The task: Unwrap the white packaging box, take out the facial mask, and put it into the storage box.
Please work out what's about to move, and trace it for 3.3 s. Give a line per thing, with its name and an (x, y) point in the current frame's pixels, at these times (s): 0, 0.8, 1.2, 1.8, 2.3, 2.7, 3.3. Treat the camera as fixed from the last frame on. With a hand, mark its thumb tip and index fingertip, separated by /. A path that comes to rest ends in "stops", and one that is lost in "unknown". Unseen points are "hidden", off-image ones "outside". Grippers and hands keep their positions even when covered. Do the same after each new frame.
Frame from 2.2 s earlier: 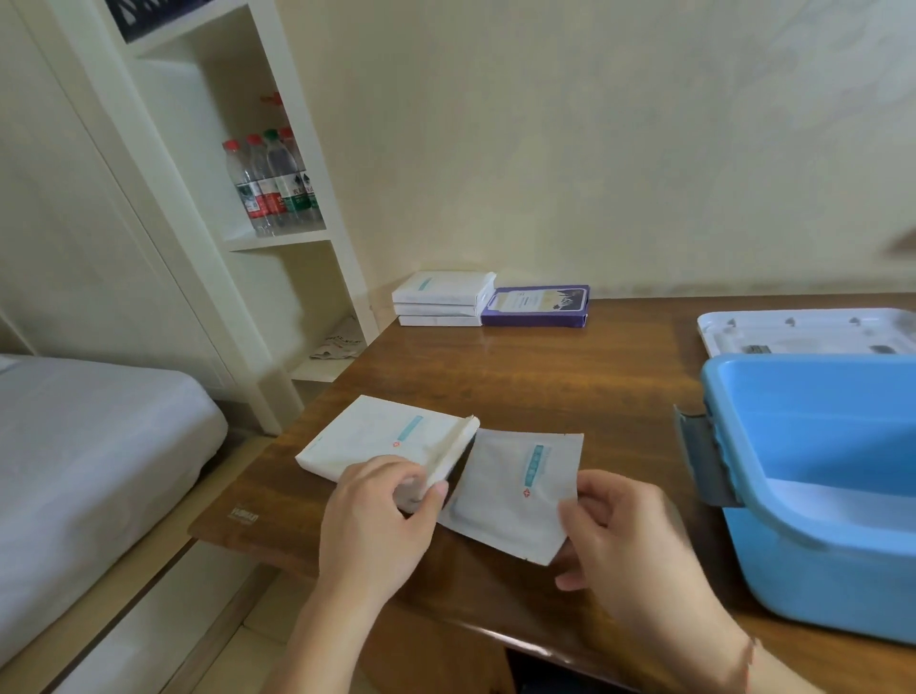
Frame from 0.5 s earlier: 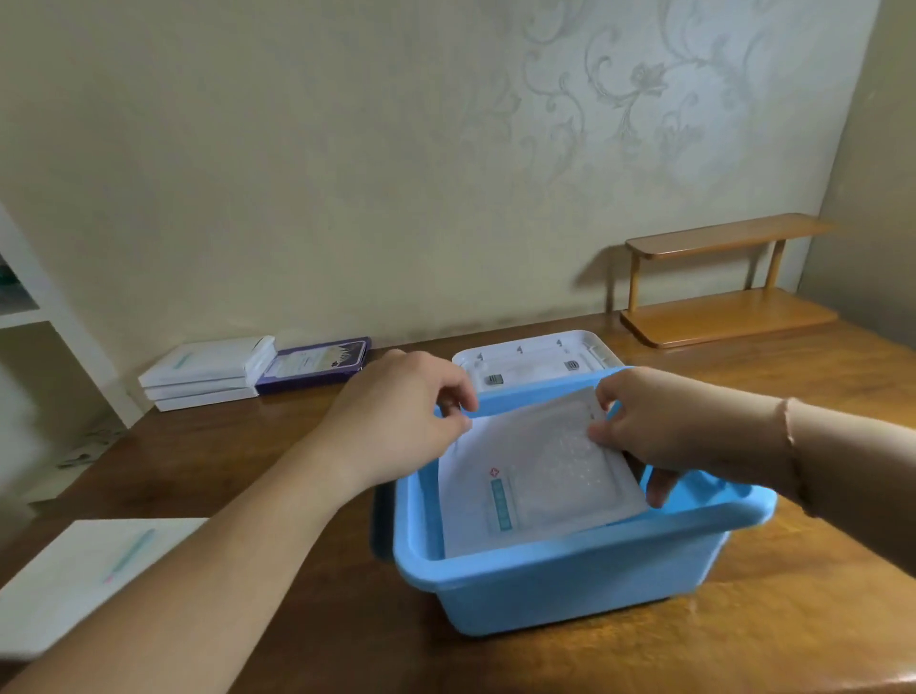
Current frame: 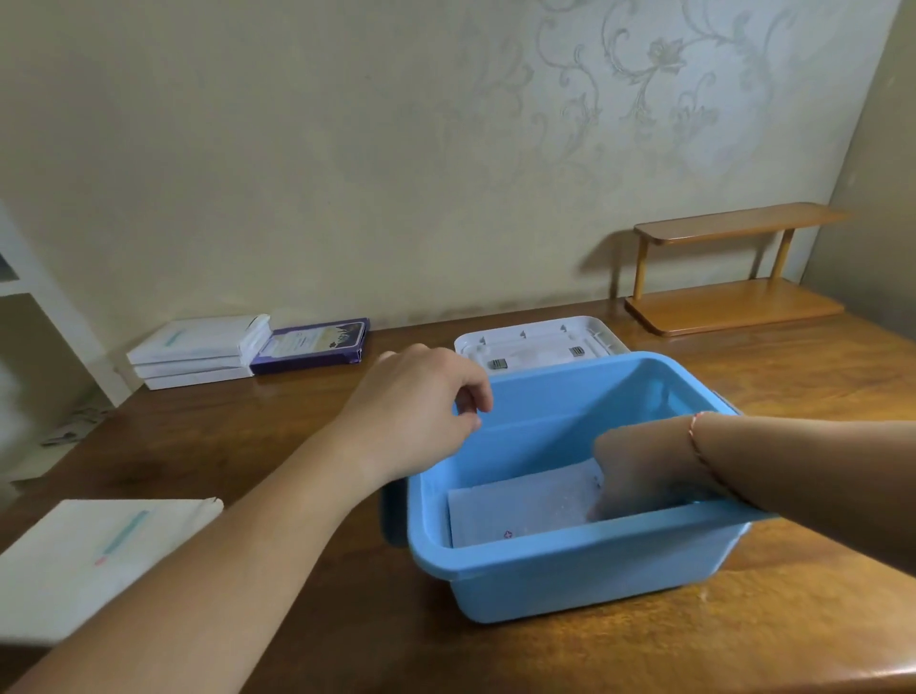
white cardboard mask box: (93, 561) (93, 561) (63, 572) (44, 590) (28, 592) (16, 581) outside
white facial mask sachet: (541, 472) (536, 492) (536, 492) (536, 492) (536, 492) (536, 492) hidden
white facial mask sachet: hidden hidden hidden (155, 598) (175, 603) (211, 618) (301, 417)
left hand: (481, 407)/(489, 403) (202, 615)/(160, 570) (84, 593)/(87, 618) (57, 599)/(80, 621) (60, 600)/(66, 617) (143, 606)/(125, 544) (278, 429)/(279, 370)

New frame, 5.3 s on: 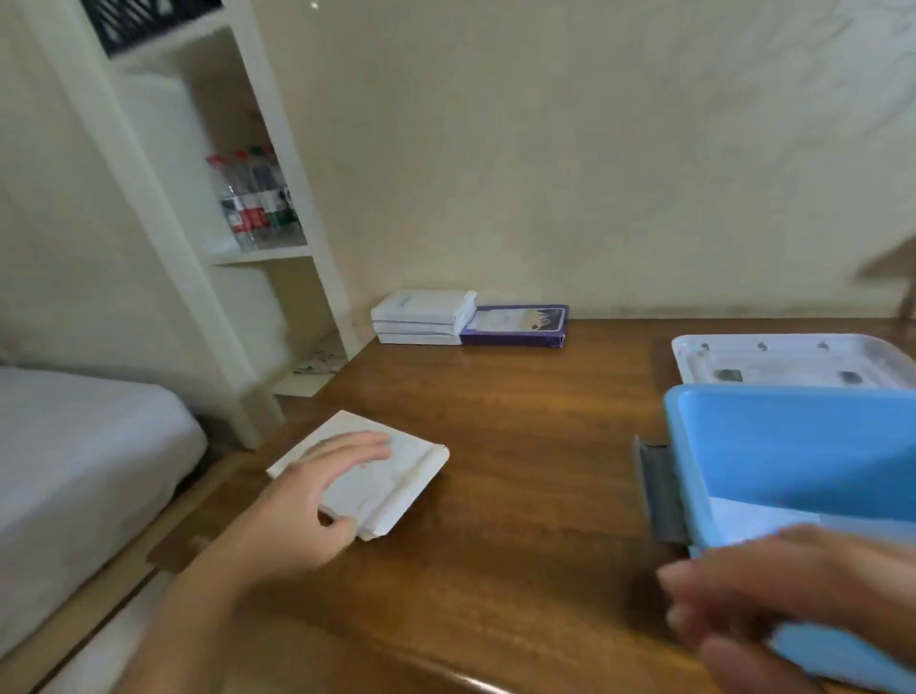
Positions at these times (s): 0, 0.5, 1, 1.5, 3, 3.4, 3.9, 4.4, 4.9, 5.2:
white cardboard mask box: (365, 471) (336, 465) (364, 479) (378, 483) (381, 485) (387, 486) (382, 494) (375, 493) stops
left hand: (359, 510)/(401, 452) (351, 506)/(364, 470) (284, 415)/(287, 390) (299, 411)/(305, 405) (328, 425)/(326, 424) (347, 417)/(350, 420) (347, 421)/(350, 426) (351, 420)/(353, 415) (347, 421)/(370, 414) (350, 422)/(379, 402)

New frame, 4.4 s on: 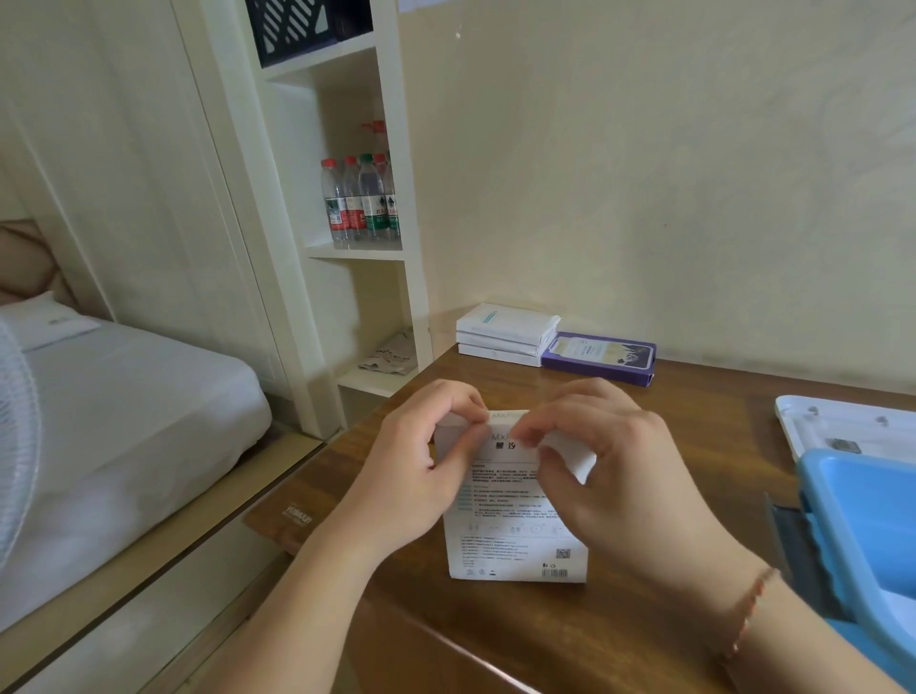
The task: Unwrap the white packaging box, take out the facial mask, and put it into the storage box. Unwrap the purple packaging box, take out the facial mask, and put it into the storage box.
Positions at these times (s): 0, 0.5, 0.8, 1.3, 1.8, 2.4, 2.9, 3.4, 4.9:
white cardboard mask box: (512, 501) (507, 502) (496, 501) (500, 411) (452, 480) (460, 426) (456, 375) (450, 378) (467, 387)
purple cardboard mask box: (600, 355) (600, 355) (600, 355) (600, 355) (600, 355) (600, 355) (588, 348) (598, 375) (542, 465)
left hand: (488, 426)/(494, 422) (482, 426)/(508, 423) (485, 428)/(515, 413) (494, 420)/(488, 404) (546, 559)/(537, 525) (443, 460)/(447, 424) (485, 411)/(480, 390) (491, 416)/(477, 381) (554, 487)/(478, 397)
right hand: (544, 448)/(513, 434) (514, 431)/(524, 416) (522, 461)/(509, 449) (545, 534)/(528, 533) (542, 528)/(538, 476) (476, 474)/(500, 445) (575, 364)/(593, 342) (606, 397)/(598, 373) (556, 531)/(591, 472)

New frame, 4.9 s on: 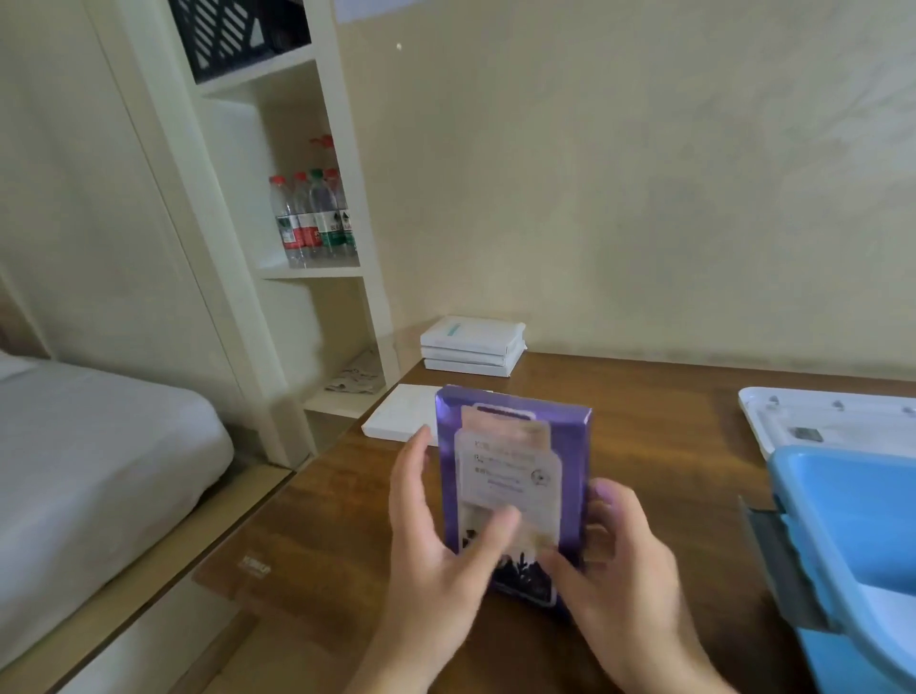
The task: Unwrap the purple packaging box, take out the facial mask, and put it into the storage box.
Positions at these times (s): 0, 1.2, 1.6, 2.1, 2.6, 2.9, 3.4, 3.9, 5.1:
purple cardboard mask box: (511, 494) (490, 583) (501, 586) (501, 588) (505, 599) (490, 630) (481, 636) (499, 599) (491, 523)
left hand: (525, 517)/(439, 423) (437, 441)/(497, 467) (445, 434)/(512, 462) (442, 437)/(473, 444) (481, 461)/(504, 473) (500, 505)/(502, 486) (481, 518)/(488, 504) (468, 472)/(475, 459) (464, 440)/(437, 398)
right hand: (532, 559)/(564, 492) (496, 480)/(500, 459) (498, 502)/(502, 495) (521, 494)/(509, 500) (547, 496)/(525, 483) (549, 459)/(541, 470) (561, 468)/(552, 498) (530, 550)/(493, 504) (536, 423)/(527, 410)

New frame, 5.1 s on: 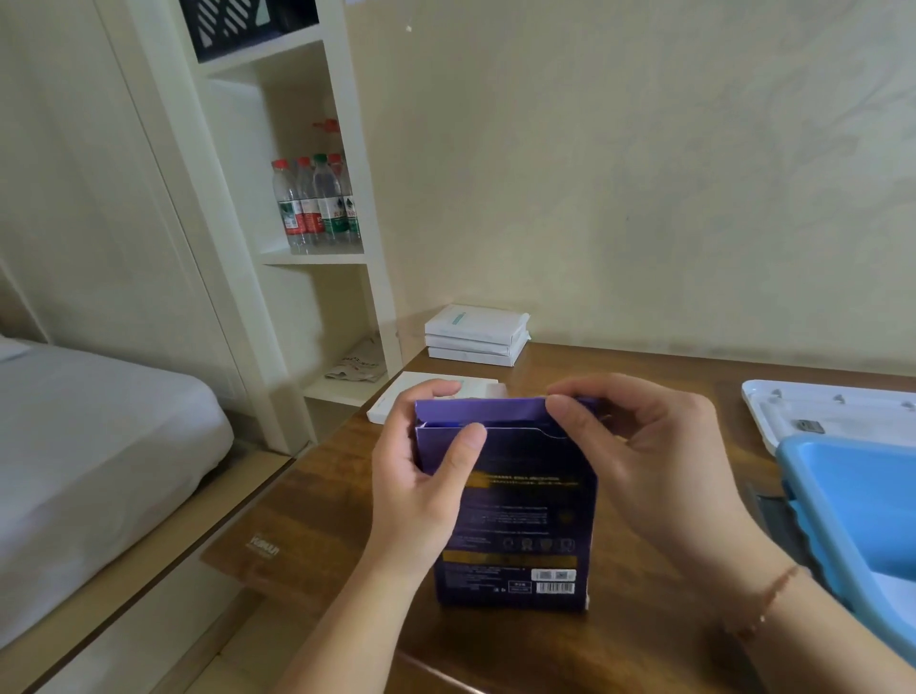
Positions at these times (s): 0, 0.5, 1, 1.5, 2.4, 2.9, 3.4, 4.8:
purple cardboard mask box: (511, 504) (506, 510) (480, 479) (499, 537) (466, 511) (458, 507) (440, 501) (440, 501)
purple facial mask sachet: hidden hidden hidden hidden (549, 545) (574, 561) (628, 628) hidden
left hand: (484, 422)/(454, 381) (439, 441)/(439, 411) (423, 504)/(434, 458) (536, 585)/(528, 534) (535, 616)/(535, 540) (521, 634)/(531, 555) (465, 589)/(507, 568) outside
right hand: (557, 406)/(548, 393) (542, 344)/(540, 397) (522, 502)/(520, 516) (558, 543)/(572, 582) (560, 548)/(554, 559) (572, 546)/(574, 543) (679, 630)/(670, 600) unknown

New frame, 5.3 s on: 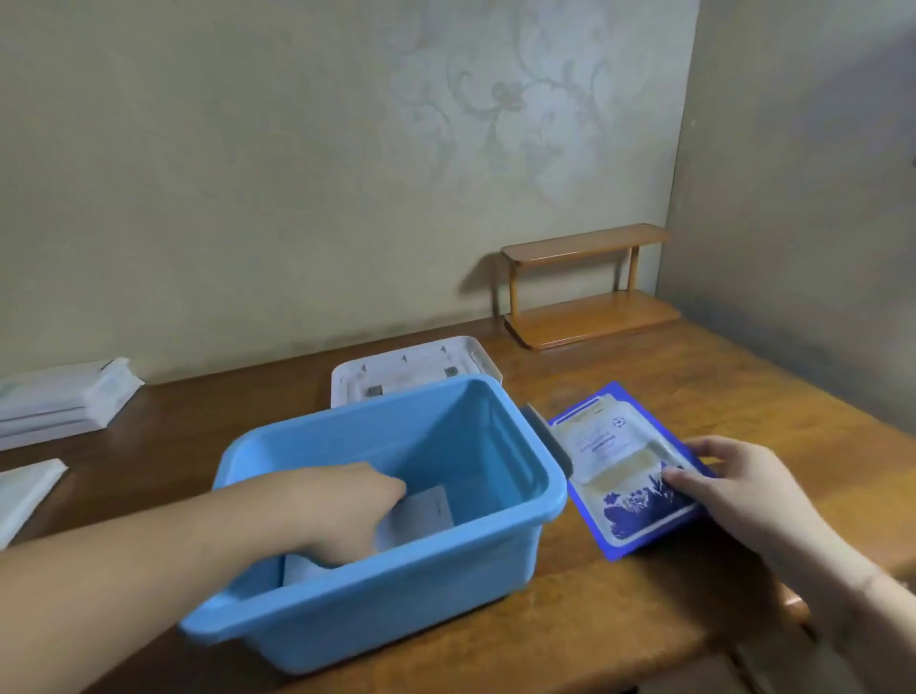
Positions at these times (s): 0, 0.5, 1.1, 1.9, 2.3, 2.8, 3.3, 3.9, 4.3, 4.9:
purple facial mask sachet: (627, 467) (604, 509) (604, 509) (604, 509) (604, 509) (604, 509) (604, 509) (604, 509) (618, 475) (605, 305)
stack of white mask sachets: (368, 535) (382, 533) (355, 524) outside outside (64, 658) (70, 689) (71, 681) (71, 681) hidden
right hand: (659, 474)/(666, 459) (493, 379)/(490, 355) (376, 513)/(376, 482) outside outside/(24, 591) (65, 588)/(119, 543) (91, 611)/(143, 536) (679, 446)/(685, 448) (656, 465)/(666, 479) (678, 275)/(683, 257)

